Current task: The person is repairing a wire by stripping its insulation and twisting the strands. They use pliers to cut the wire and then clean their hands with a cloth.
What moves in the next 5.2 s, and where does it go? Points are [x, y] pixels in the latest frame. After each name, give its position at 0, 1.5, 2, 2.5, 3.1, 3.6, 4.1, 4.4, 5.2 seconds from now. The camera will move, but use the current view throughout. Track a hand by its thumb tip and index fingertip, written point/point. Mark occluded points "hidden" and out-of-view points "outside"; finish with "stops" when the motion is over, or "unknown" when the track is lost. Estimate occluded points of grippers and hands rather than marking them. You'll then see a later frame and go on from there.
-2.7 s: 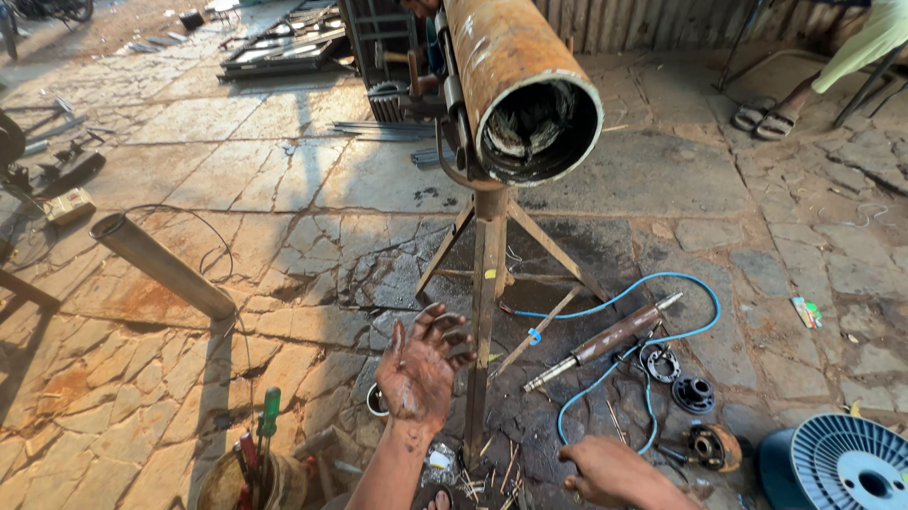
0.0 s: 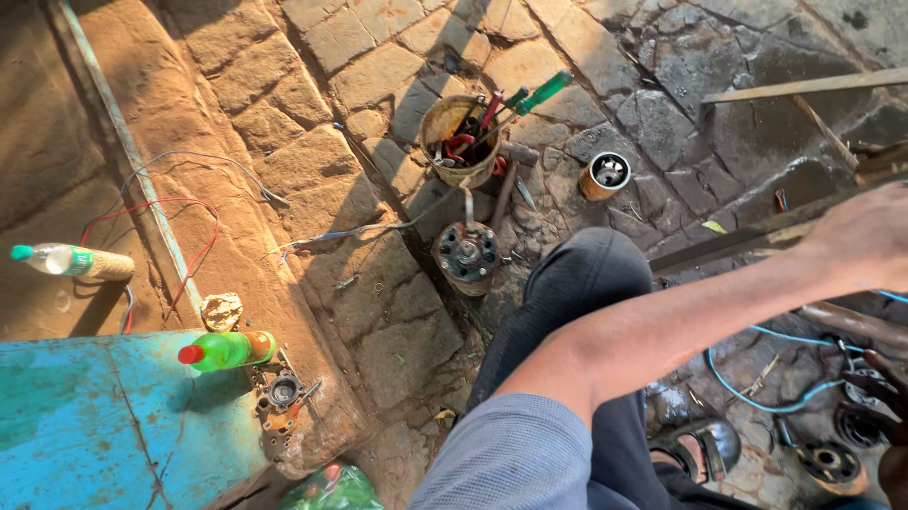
left hand: outside [480, 357]/[479, 336] [664, 271]/[715, 272] [891, 210]/[868, 224] outside outside outside outside outside

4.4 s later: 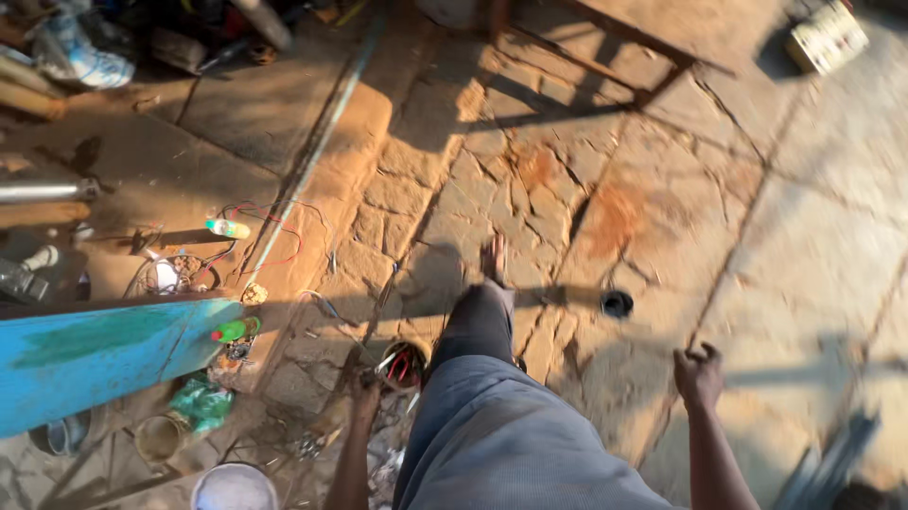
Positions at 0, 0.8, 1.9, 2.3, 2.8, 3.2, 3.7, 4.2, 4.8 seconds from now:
pink cloth rag: hidden outside [464, 64] [514, 56] outside outside [612, 17] [593, 30] [601, 36]
left hand: [387, 354]/[372, 347] [426, 154]/[419, 160] [508, 62]/[517, 76] [527, 23]/[535, 42] [596, 13]/[602, 15] outside [605, 35]/[615, 38] [628, 13]/outside [582, 62]/[620, 25]
right hand: [672, 338]/[708, 330] [606, 44]/[618, 29] [481, 21]/[493, 10] [515, 76]/[518, 28] outside outside outside [635, 13]/[605, 3] [631, 3]/outside

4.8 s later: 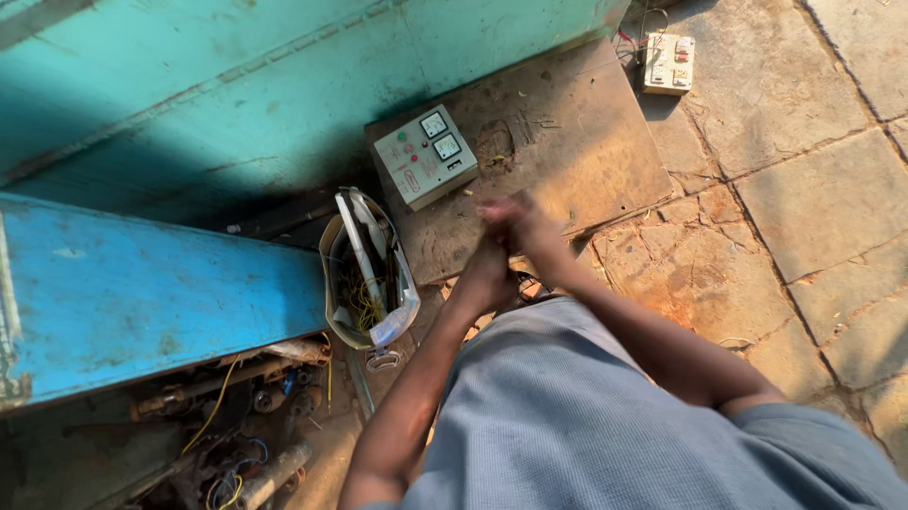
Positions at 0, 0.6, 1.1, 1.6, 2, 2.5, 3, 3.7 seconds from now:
pink cloth rag: [497, 214] [510, 194] [471, 193] [430, 289] [492, 200] [501, 189] [508, 180] [546, 185]
left hand: [504, 272]/[510, 219] [448, 238]/[479, 184] [393, 230]/[443, 179] [394, 199]/[379, 181] [488, 239]/[459, 204] [465, 205]/[462, 189] [500, 224]/[494, 188] [440, 369]/[451, 366]
right hand: [510, 221]/[502, 200] [511, 179]/[496, 176] [477, 217]/[472, 207] [444, 301]/[423, 278] [513, 178]/[458, 195] [485, 182]/[426, 208] [509, 167]/[485, 172] [479, 188]/[494, 210]

